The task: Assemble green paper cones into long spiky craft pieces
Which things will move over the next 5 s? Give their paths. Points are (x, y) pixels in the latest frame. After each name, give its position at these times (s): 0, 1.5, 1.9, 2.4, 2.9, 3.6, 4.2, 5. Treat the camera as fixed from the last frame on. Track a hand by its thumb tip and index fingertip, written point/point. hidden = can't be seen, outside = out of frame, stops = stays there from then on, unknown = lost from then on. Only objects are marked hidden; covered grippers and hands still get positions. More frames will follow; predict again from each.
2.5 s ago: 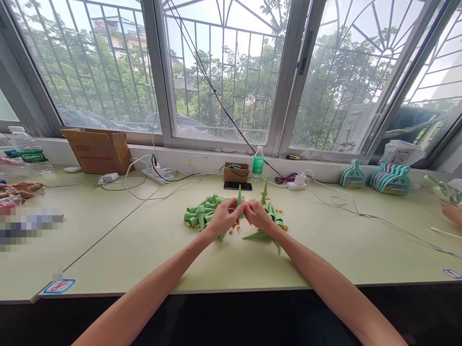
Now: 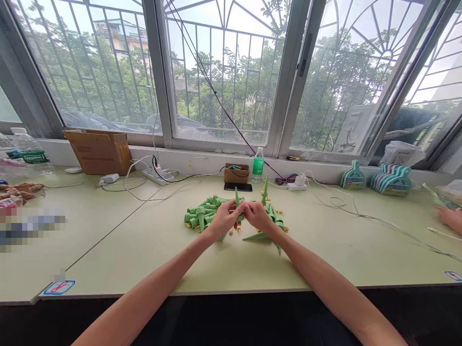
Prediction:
left hand: (249, 206)/(247, 209) (249, 210)/(244, 213) (249, 210)/(243, 213) stops

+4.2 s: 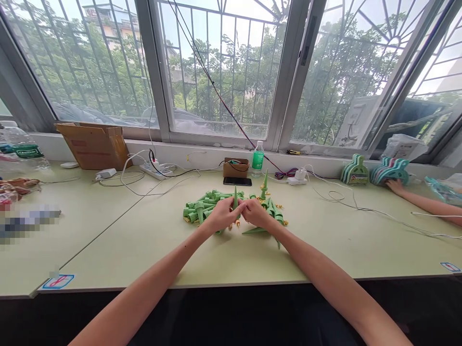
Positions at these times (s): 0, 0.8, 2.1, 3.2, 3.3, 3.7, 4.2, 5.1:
left hand: (246, 207)/(240, 211) (248, 206)/(240, 210) (241, 194)/(244, 209) (243, 197)/(247, 202) (244, 197)/(247, 201) (245, 198)/(246, 203) (247, 200)/(246, 204) (247, 205)/(242, 208)
right hand: (239, 202)/(246, 216) (240, 202)/(246, 215) (239, 200)/(243, 215) (244, 194)/(247, 206) (243, 193)/(246, 206) (242, 193)/(246, 211) (241, 194)/(248, 211) (241, 197)/(247, 212)

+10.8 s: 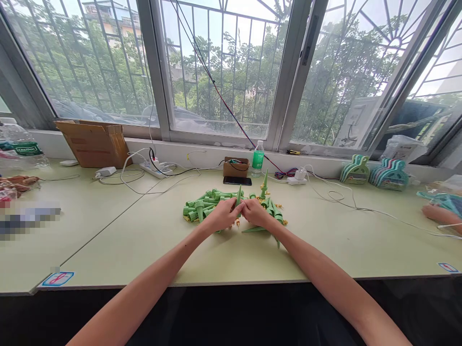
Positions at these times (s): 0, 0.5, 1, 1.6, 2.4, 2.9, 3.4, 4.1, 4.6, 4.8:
left hand: (245, 206)/(237, 212) (245, 207)/(237, 213) (245, 206)/(235, 213) (244, 206)/(237, 213) (244, 203)/(241, 208) (244, 199)/(241, 206) (243, 201)/(236, 207) (243, 196)/(238, 204) (243, 202)/(235, 210) (243, 202)/(235, 209)
right hand: (240, 204)/(241, 217) (240, 204)/(243, 215) (240, 204)/(243, 215) (240, 204)/(241, 217) (241, 198)/(247, 213) (241, 193)/(245, 209) stops

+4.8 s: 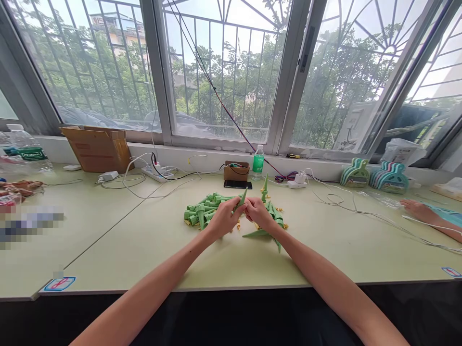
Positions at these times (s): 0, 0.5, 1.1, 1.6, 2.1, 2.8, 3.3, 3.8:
left hand: (244, 205)/(236, 213) (240, 195)/(239, 204) (243, 202)/(236, 208) (243, 201)/(241, 206) (240, 194)/(239, 200) (246, 206)/(239, 199) (233, 191)/(233, 209) (236, 193)/(239, 216)

